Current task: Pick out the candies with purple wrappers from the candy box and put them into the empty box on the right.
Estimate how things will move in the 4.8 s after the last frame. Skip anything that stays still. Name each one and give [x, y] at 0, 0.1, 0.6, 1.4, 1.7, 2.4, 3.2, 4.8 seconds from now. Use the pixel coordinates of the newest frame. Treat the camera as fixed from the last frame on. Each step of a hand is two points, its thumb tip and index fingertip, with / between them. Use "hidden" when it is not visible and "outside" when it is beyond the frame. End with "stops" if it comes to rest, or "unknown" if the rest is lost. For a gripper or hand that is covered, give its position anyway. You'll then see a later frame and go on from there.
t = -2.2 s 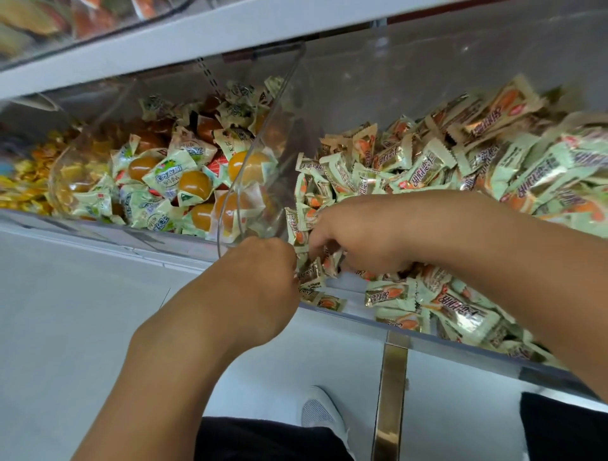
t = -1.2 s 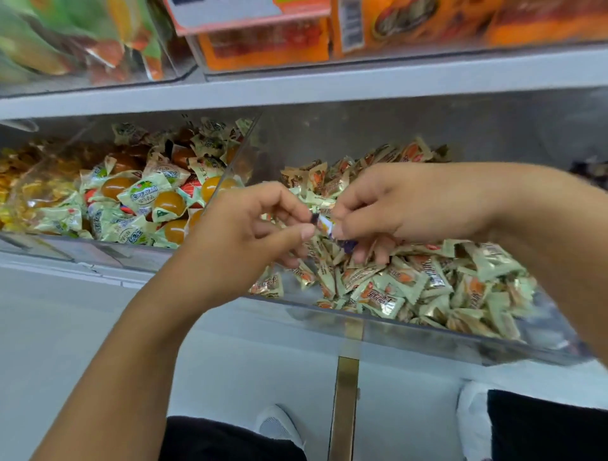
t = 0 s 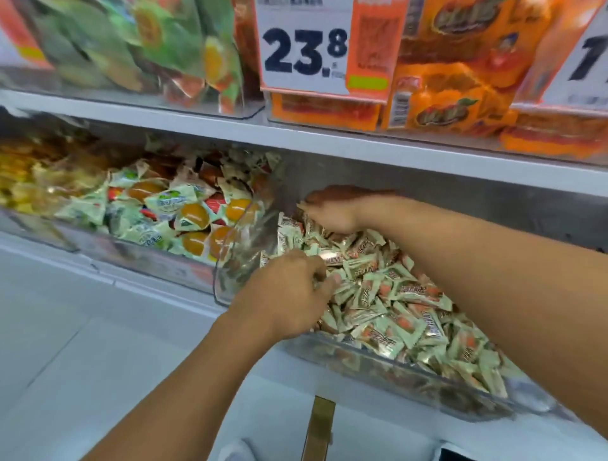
left hand: [338, 274]/[320, 283] [312, 253]/[302, 265] [323, 255]/[325, 267] [334, 272]/[319, 274] [341, 265]/[335, 237] [359, 284]/[368, 274] [364, 284]/[363, 277] [371, 276]/[357, 262]
right hand: [305, 208]/[310, 227] [298, 215]/[301, 220] [330, 292]/[336, 291] [333, 223]/[329, 216] [363, 278]/[353, 270] [327, 216]/[312, 217] [322, 198]/[321, 240] [345, 217]/[360, 251]

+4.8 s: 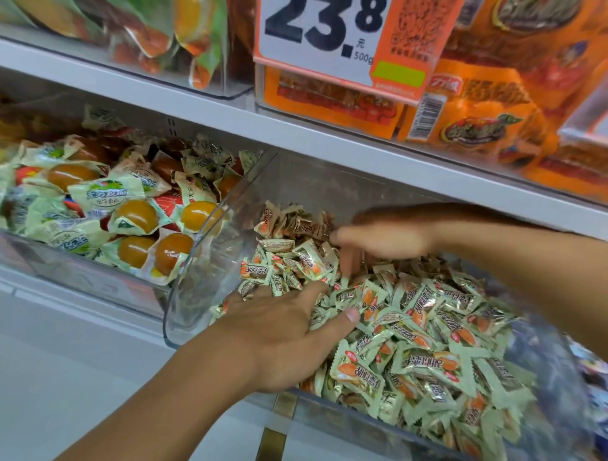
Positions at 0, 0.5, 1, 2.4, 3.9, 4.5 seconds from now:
purple-wrapped candy: hidden hidden [326, 262] [380, 242] hidden hidden
left hand: [357, 309]/[335, 287] [359, 313]/[338, 277] [363, 318]/[343, 295] [359, 311]/[345, 298] [359, 297]/[318, 266] [369, 312]/[342, 289]
right hand: [326, 235]/[337, 274] [317, 207]/[316, 258] [337, 180]/[311, 238] [371, 257]/[368, 246] [429, 287]/[384, 276] [316, 238]/[316, 246]

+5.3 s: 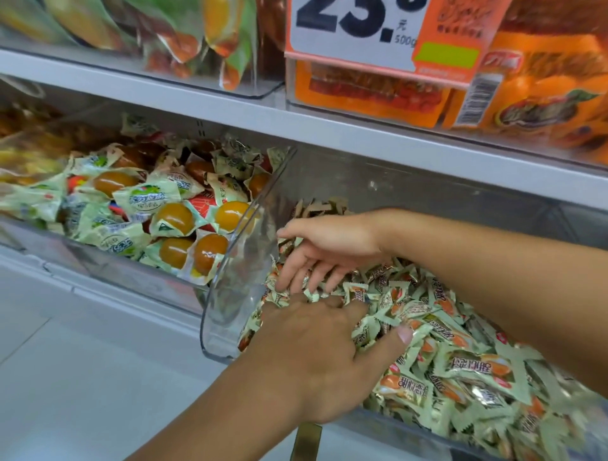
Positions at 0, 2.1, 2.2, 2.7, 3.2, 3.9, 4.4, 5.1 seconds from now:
left hand: [409, 330]/[371, 304] [462, 326]/[422, 296] [446, 328]/[419, 289] [450, 336]/[433, 288] [463, 354]/[425, 295] [461, 373]/[417, 300] [467, 370]/[421, 299] [470, 368]/[426, 303]
right hand: [276, 234]/[283, 294] [410, 196]/[406, 229] [396, 192]/[386, 218] [426, 256]/[436, 294] [427, 248]/[412, 274] [427, 258]/[416, 289] [466, 190]/[422, 249] [451, 184]/[424, 238]

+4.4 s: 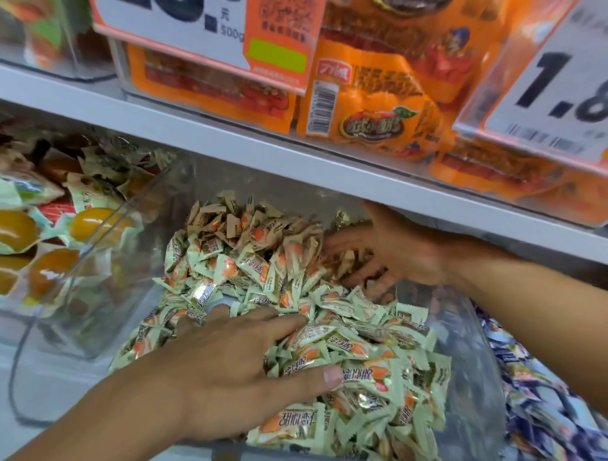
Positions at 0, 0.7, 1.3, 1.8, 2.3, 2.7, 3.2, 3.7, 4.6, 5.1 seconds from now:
left hand: [337, 380]/[313, 307] [339, 377]/[317, 311] [338, 381]/[319, 306] [340, 376]/[339, 307] [336, 372]/[338, 301] [348, 388]/[339, 313] unknown
right hand: [350, 199]/[323, 255] [340, 192]/[324, 245] [374, 302]/[378, 312] [335, 256]/[338, 264] [318, 190]/[287, 204] [358, 259]/[342, 267] [331, 270]/[342, 288] [344, 285]/[353, 294] [338, 299]/[357, 284] [319, 293]/[339, 304]

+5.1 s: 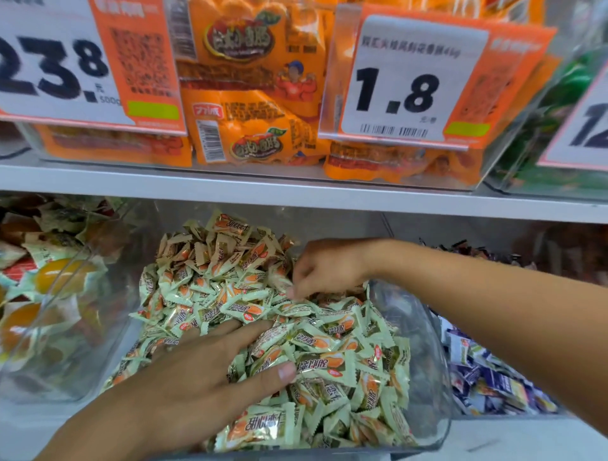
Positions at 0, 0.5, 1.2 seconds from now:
right hand: [284, 294]/[306, 300] [318, 308]/[303, 283] [304, 301]/[301, 296]

